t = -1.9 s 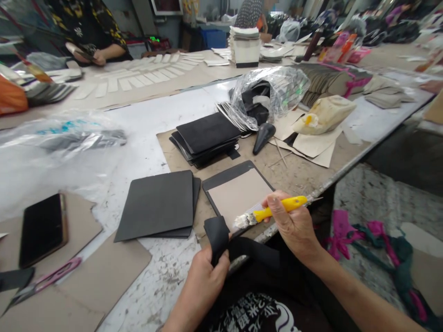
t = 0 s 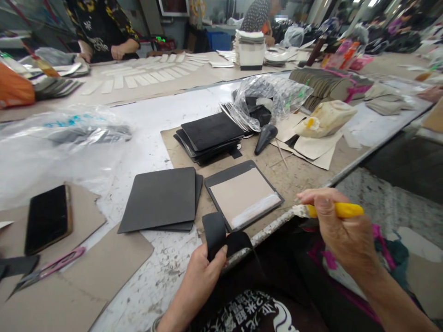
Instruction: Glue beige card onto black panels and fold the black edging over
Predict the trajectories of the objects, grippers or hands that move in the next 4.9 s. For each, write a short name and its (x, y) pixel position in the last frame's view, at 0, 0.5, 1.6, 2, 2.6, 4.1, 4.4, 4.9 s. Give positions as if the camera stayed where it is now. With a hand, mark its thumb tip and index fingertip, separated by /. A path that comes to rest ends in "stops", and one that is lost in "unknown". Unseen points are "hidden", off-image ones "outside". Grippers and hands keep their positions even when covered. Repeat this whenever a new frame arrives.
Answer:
yellow-handled glue brush: (327, 211) (303, 250) (289, 193) (284, 191) (283, 189) (281, 190) stops
bunch of black edging strips: (215, 233) (230, 233) (218, 218) stops
black edging strip: (239, 243) (262, 252) (254, 210) stops
left hand: (228, 245)/(231, 248) (249, 247)/(247, 249) (236, 219)/(228, 228) (235, 220)/(228, 228) (233, 221)/(228, 225) (237, 219)/(228, 226) stops
right hand: (311, 199)/(299, 206) (282, 246)/(277, 247) (276, 194)/(281, 201) (273, 194)/(282, 198) (272, 194)/(280, 199) (272, 194)/(278, 199) (272, 193)/(275, 198) (271, 194)/(273, 197)

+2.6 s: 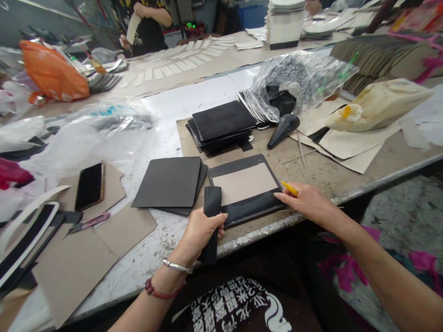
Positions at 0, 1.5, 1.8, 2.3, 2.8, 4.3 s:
yellow-handled glue brush: (291, 190) (289, 190) (288, 190) (286, 190) (288, 190) (300, 191)
right hand: (277, 194)/(286, 200) (277, 194)/(284, 199) (278, 192)/(281, 198) (276, 193)/(280, 197) (277, 194)/(286, 196) (285, 187)/(288, 195)

